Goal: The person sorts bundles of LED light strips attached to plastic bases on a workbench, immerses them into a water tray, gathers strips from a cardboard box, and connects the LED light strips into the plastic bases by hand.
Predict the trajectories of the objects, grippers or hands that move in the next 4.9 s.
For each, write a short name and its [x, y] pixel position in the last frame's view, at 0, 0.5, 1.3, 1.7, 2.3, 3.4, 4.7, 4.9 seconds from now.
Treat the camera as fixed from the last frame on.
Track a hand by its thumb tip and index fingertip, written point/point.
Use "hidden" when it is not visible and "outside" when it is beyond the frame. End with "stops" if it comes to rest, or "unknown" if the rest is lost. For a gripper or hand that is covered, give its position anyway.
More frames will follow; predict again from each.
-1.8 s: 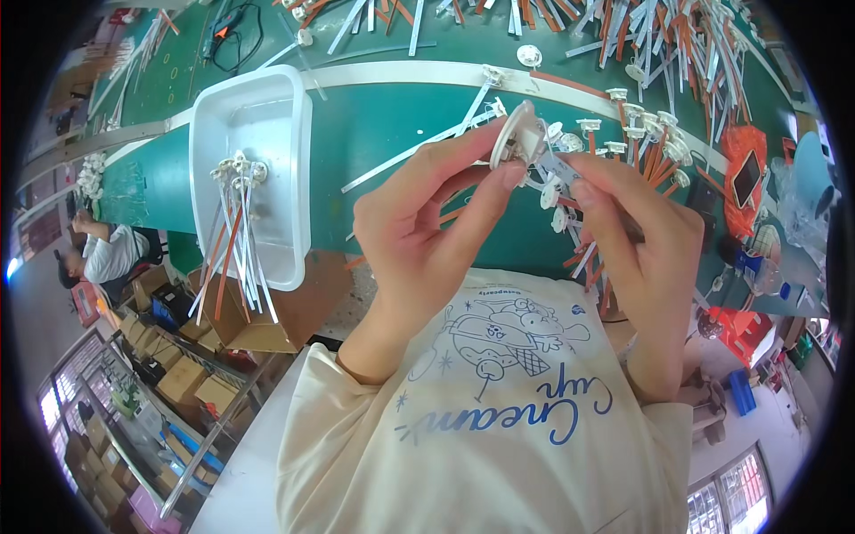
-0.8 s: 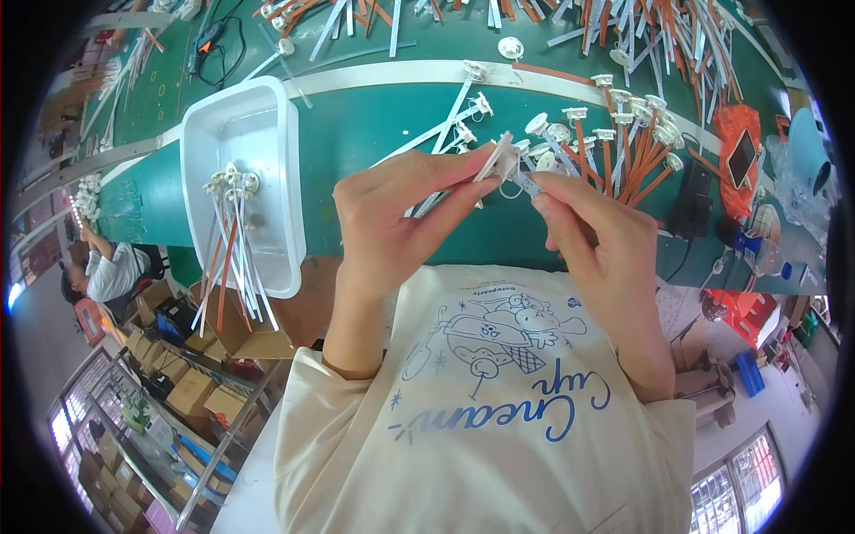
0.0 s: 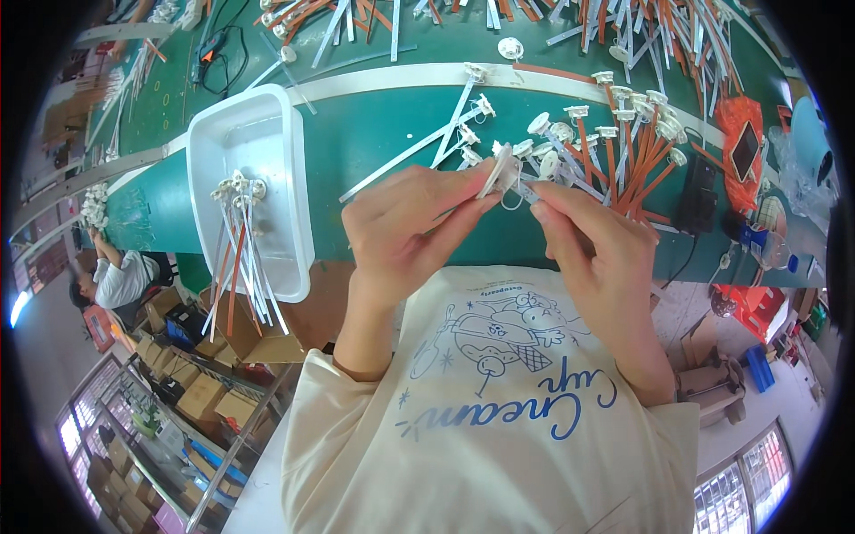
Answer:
LED strip with white round base: [530, 196] [625, 206] [633, 221] [643, 222] [647, 211] [635, 213] [565, 204] [563, 202]
large bundle of LED strips with bases: hidden hidden hidden hidden hidden [416, 242] [382, 197] [381, 181]
left hand: [483, 199]/[482, 168] [438, 167]/[418, 132] [411, 185]/[393, 172] [423, 195]/[415, 179] [422, 161]/[403, 139] [422, 253]/[424, 244] [392, 177]/[388, 177] [407, 173]/[394, 164]
right hand: [544, 214]/[537, 190] [625, 199]/[620, 190] [631, 204]/[630, 199] [642, 202]/[640, 197] [649, 193]/[646, 187] [630, 194]/[639, 193] [537, 176]/[530, 174] [548, 170]/[537, 164]

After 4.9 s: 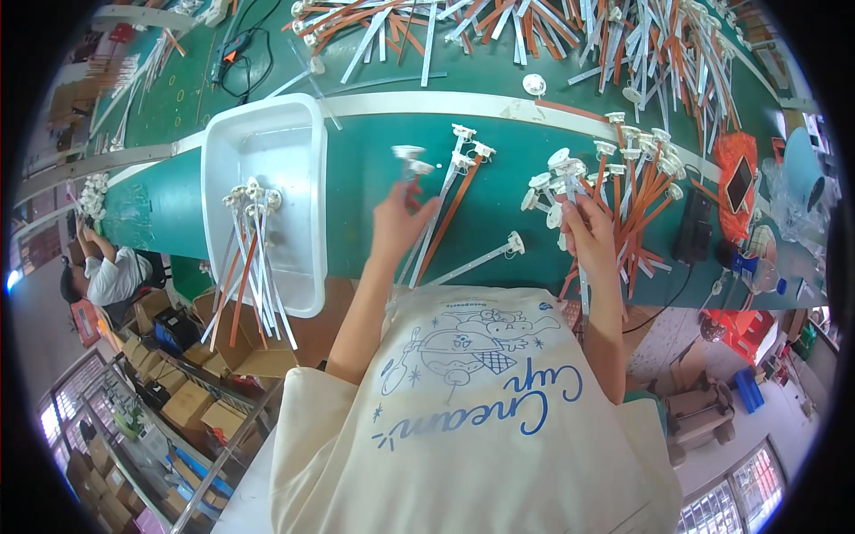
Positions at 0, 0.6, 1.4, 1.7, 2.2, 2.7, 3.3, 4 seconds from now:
large bundle of LED strips with bases: [405, 203] [428, 192] [445, 185] [452, 196] [451, 249] [416, 188] [486, 198] [502, 187]
left hand: [431, 197]/[418, 187] [446, 175]/[435, 176] [474, 189]/[452, 171] [470, 195]/[456, 171] [463, 255]/[468, 226] [421, 172]/[422, 142] [477, 158]/[495, 147] [511, 161]/[509, 140]
right hand: [567, 204]/[556, 197] [568, 198]/[559, 196] [570, 200]/[560, 195] [581, 197]/[569, 189] [596, 203]/[583, 195] [442, 177]/[445, 161] [617, 258]/[624, 248] [627, 229]/[635, 226]

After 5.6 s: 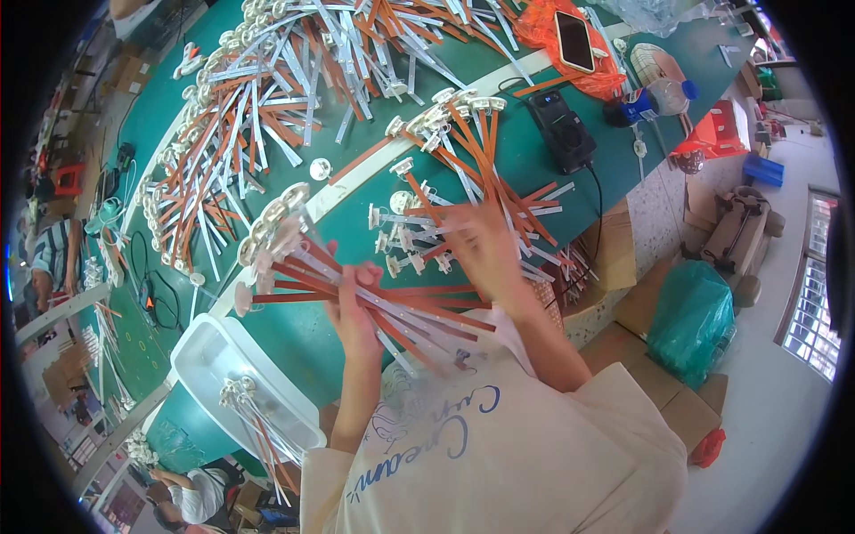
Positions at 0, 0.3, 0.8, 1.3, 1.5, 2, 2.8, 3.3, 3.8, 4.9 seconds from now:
large bundle of LED strips with bases: [350, 291] [344, 293] [367, 270] [366, 265] [367, 268] [372, 269] [369, 274] [361, 283] [342, 297] [349, 293]
few orange LED strips with bases: hidden hidden hidden hidden hidden [499, 144] [522, 163] hidden hidden hidden
left hand: [357, 261]/[335, 241] [334, 270]/[320, 247] [376, 249]/[370, 252] [376, 245]/[376, 251] [375, 250]/[372, 240] [387, 251]/[373, 231] [375, 253]/[376, 247] [384, 268]/[366, 245] [340, 275]/[334, 263] [362, 283]/[358, 264]
right hand: [451, 233]/[451, 214] [521, 185]/[521, 175] [456, 215]/[460, 210] [425, 256]/[430, 236] [430, 270]/[428, 250] [507, 214]/[512, 195] [523, 185]/[527, 172] [434, 298]/[428, 282] [533, 177]/[534, 166] [408, 319]/[392, 279]

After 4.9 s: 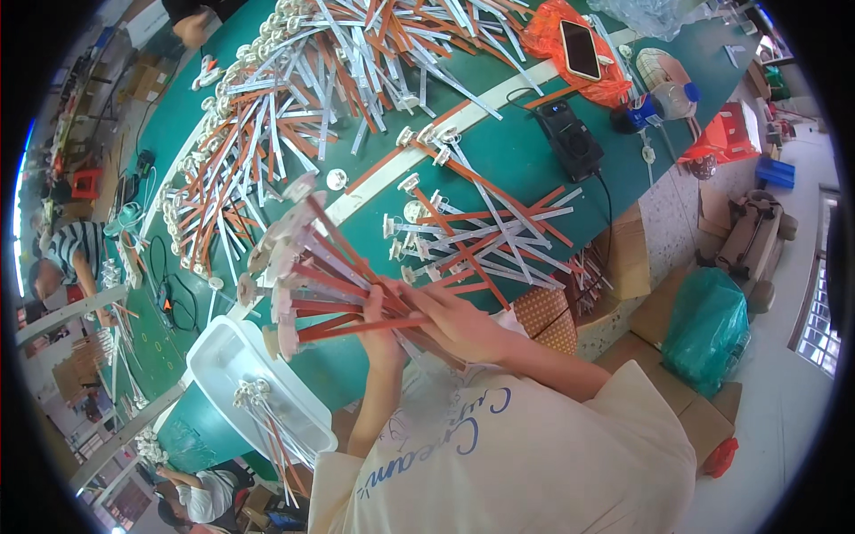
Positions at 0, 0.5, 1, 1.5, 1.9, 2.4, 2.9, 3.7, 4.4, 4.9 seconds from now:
large bundle of LED strips with bases: [363, 296] [358, 292] [342, 299] [348, 301] [351, 300] [349, 298] [350, 301] [345, 305] [346, 317] [333, 326]
handful of LED strips with bases: [481, 180] [481, 180] [496, 163] [479, 185] [501, 202] [551, 154] [520, 168] [542, 171] hidden hidden
left hand: [376, 287]/[372, 269] [370, 279]/[351, 256] [351, 281]/[332, 261] [358, 284]/[341, 264] [362, 285]/[343, 266] [368, 280]/[348, 264] [365, 283]/[345, 266] [376, 292]/[348, 271] [358, 302]/[345, 288] [340, 312]/[325, 301]
right hand: [419, 322]/[405, 284] [421, 299]/[408, 264] [521, 187]/[522, 179] [603, 170]/[603, 171] [501, 216]/[509, 208] [555, 168]/[563, 169] [524, 179]/[532, 168] [547, 196]/[548, 180] [444, 284]/[439, 262] [500, 228]/[497, 216]

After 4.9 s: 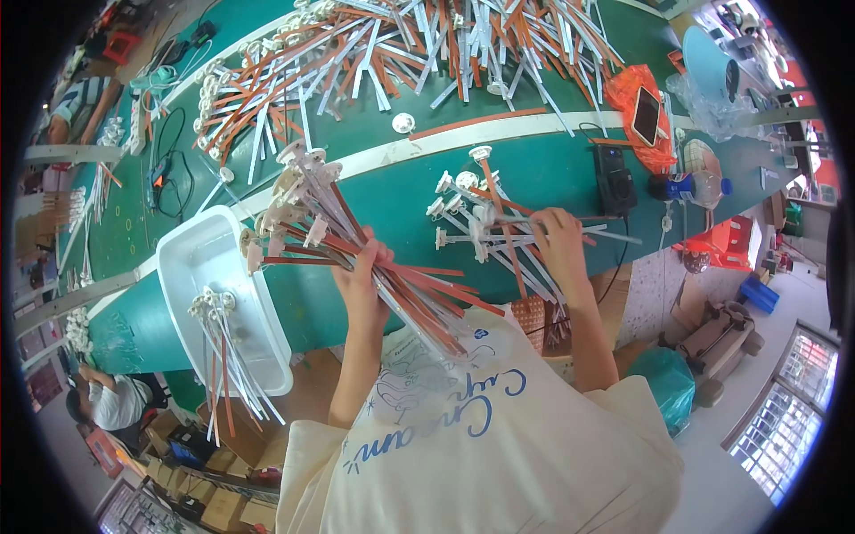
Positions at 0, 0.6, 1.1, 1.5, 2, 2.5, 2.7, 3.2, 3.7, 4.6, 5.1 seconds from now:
large bundle of LED strips with bases: [358, 254] [356, 259] [360, 263] [363, 265] [370, 265] [369, 264] [370, 267] [373, 266] [346, 260] [322, 243] [318, 252]
small bunch of LED strips with bases: [541, 224] [539, 221] [529, 225] [522, 231] [513, 231] [527, 216] [544, 198] [543, 210] [546, 205] [415, 223] [355, 239]
left hand: [373, 242]/[358, 226] [367, 249]/[359, 236] [371, 255]/[356, 238] [373, 256]/[358, 240] [377, 256]/[366, 239] [378, 255]/[367, 240] [379, 255]/[366, 243] [382, 255]/[371, 245] [349, 245]/[343, 245] [316, 236]/[297, 236] [261, 313]/[247, 299]
right hand: [536, 228]/[538, 216] [533, 223]/[540, 217] [521, 235]/[532, 217] [500, 243]/[513, 227] [484, 237]/[500, 232] [525, 218]/[529, 207] [539, 202]/[544, 193] [525, 206]/[539, 204] [530, 206]/[534, 203] [401, 236]/[398, 235] [327, 250]/[328, 246]

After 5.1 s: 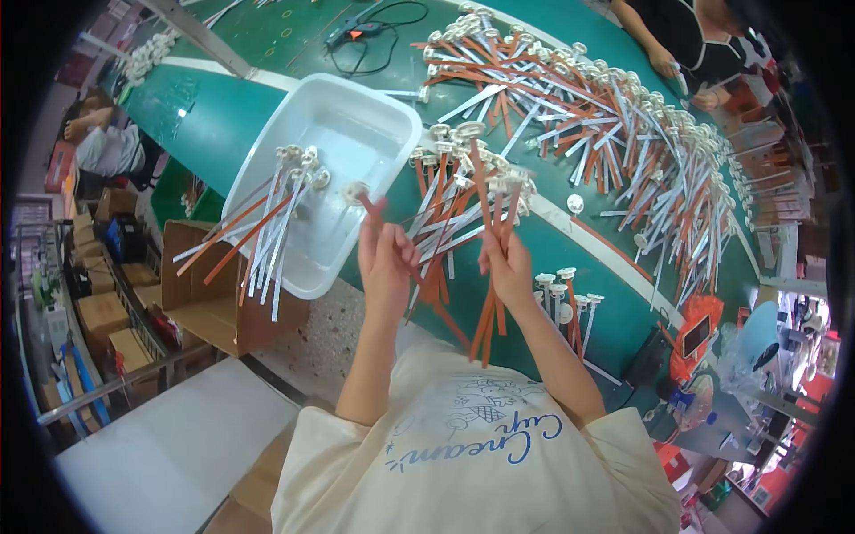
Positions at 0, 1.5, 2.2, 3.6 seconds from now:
small bunch of LED strips with bases: [497, 247] [449, 296] stops
LED strip with white round base: [398, 254] [490, 403] [500, 378] [521, 401]
left hand: [392, 225]/[385, 201] [472, 408]/[473, 382] [461, 385]/[448, 362] [478, 383]/[476, 377]
right hand: [480, 236]/[475, 232] [493, 407]/[491, 399] [492, 384]/[499, 368] [520, 396]/[528, 387]

